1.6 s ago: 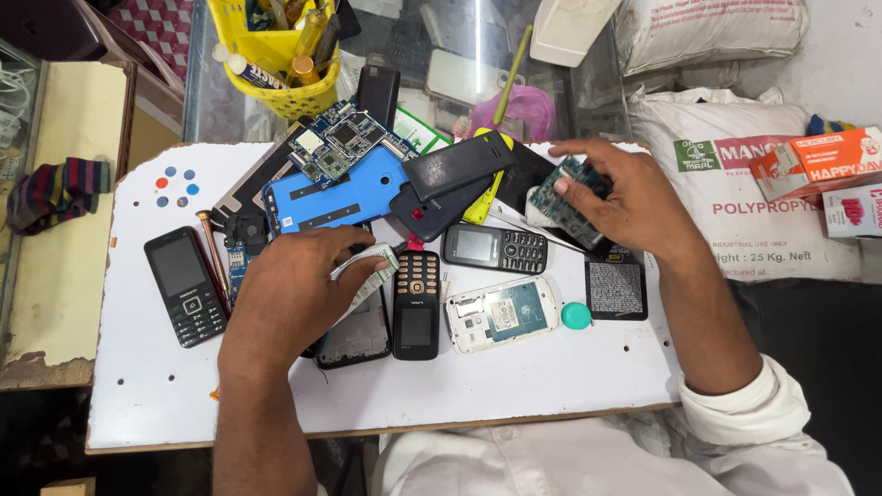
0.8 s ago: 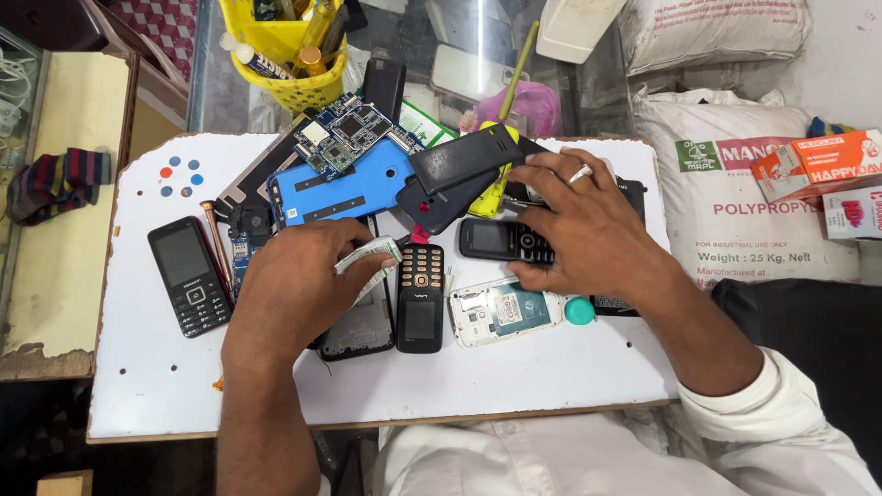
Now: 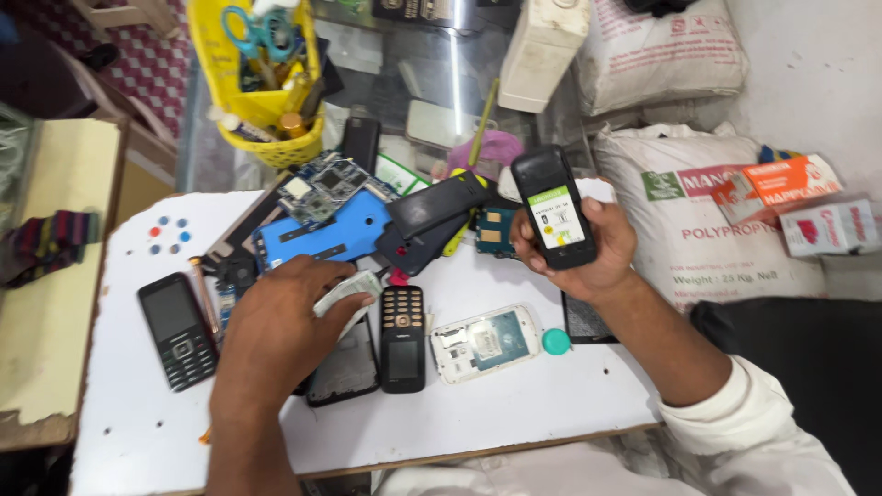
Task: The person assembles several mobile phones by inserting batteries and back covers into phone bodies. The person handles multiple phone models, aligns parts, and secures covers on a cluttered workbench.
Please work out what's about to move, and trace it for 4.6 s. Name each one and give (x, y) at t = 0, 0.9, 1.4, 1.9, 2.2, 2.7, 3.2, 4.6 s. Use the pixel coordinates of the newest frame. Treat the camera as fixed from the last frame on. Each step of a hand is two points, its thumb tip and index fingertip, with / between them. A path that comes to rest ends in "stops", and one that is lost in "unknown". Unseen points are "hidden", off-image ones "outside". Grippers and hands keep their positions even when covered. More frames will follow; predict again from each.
black keypad phone with open back: (554, 207) (463, 213) (460, 240) (481, 207) (480, 215) (477, 216) (471, 218) (461, 226)
small green and white phone battery: (557, 218) (454, 225) (448, 252) (435, 261) (427, 252) (428, 253) (429, 263) (425, 263)
left hand: (368, 298)/(350, 273) (466, 306)/(431, 210) (459, 329)/(410, 238) (458, 294)/(410, 253) (450, 278)/(439, 239) (451, 276)/(444, 241) (435, 287)/(444, 259) (440, 291)/(437, 257)
right hand: (597, 201)/(533, 210) (492, 204)/(453, 201) (487, 232)/(446, 223) (502, 210)/(463, 205) (503, 222)/(459, 215) (497, 219)/(456, 218) (490, 219)/(456, 223) (477, 231)/(444, 227)

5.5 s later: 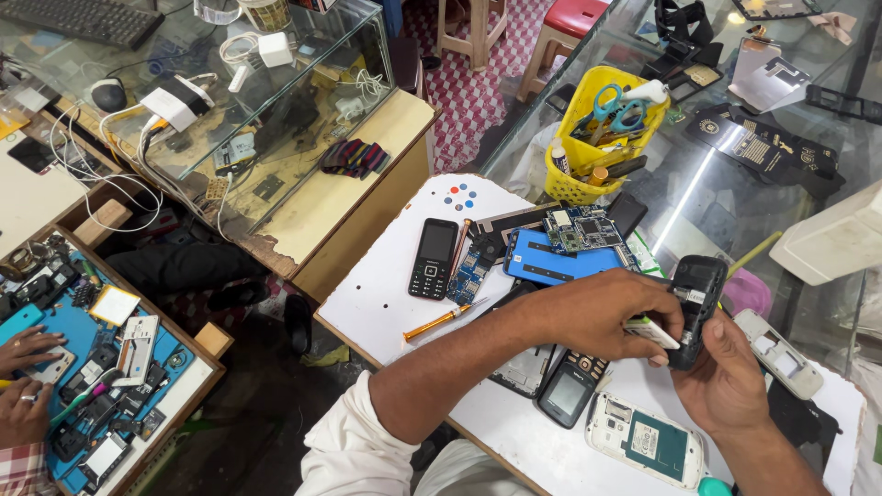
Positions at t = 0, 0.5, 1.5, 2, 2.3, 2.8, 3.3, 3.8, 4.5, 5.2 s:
black keypad phone with open back: (692, 310) (688, 313) (686, 312) (689, 309) (680, 309) (669, 314) (655, 309) (646, 310) (654, 311) (662, 311)
small green and white phone battery: (652, 332) (651, 338) (647, 337) (646, 336) (643, 337) (652, 311) (650, 301) (651, 304) (666, 312) (653, 320)
left hand: (658, 365)/(674, 337) (657, 373)/(669, 343) (660, 372)/(670, 341) (660, 371)/(670, 335) (654, 370)/(659, 340) (662, 343)/(679, 305) (641, 287)/(673, 291) (642, 298)/(668, 278) (657, 313)/(678, 287) (661, 331)/(684, 290)
right hand: (723, 323)/(678, 305) (717, 323)/(677, 319) (714, 324)/(668, 304) (718, 319)/(676, 320) (705, 325)/(665, 304) (701, 327)/(660, 301) (697, 321)/(642, 294) (684, 319)/(627, 295) (693, 325)/(635, 294) (689, 331)/(640, 301)

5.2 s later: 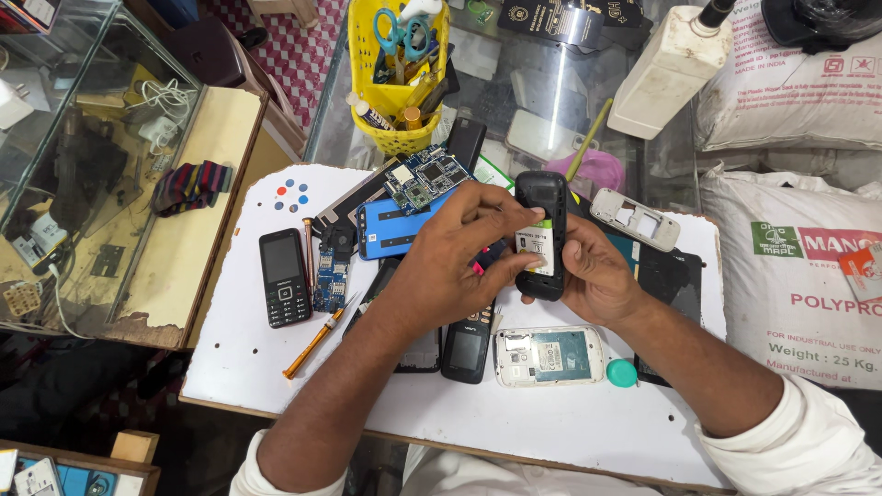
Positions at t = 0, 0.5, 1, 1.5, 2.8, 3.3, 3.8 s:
black keypad phone with open back: (540, 236) (550, 215) (526, 205) (521, 215) (582, 226) (574, 246) (551, 262)
small green and white phone battery: (535, 248) (542, 223) hidden hidden hidden hidden hidden
left hand: (535, 265)/(541, 215) (552, 297)/(548, 223) (517, 232)/(520, 214) (517, 222)/(510, 210) (349, 151)/(329, 134) (407, 183)/(395, 159) (535, 274)/(548, 216)
right hand: (578, 241)/(529, 223) (572, 232)/(536, 201) (526, 235)/(528, 185) (544, 231)/(528, 212) (600, 256)/(593, 246) (593, 273)/(588, 268) (571, 277)/(574, 268)

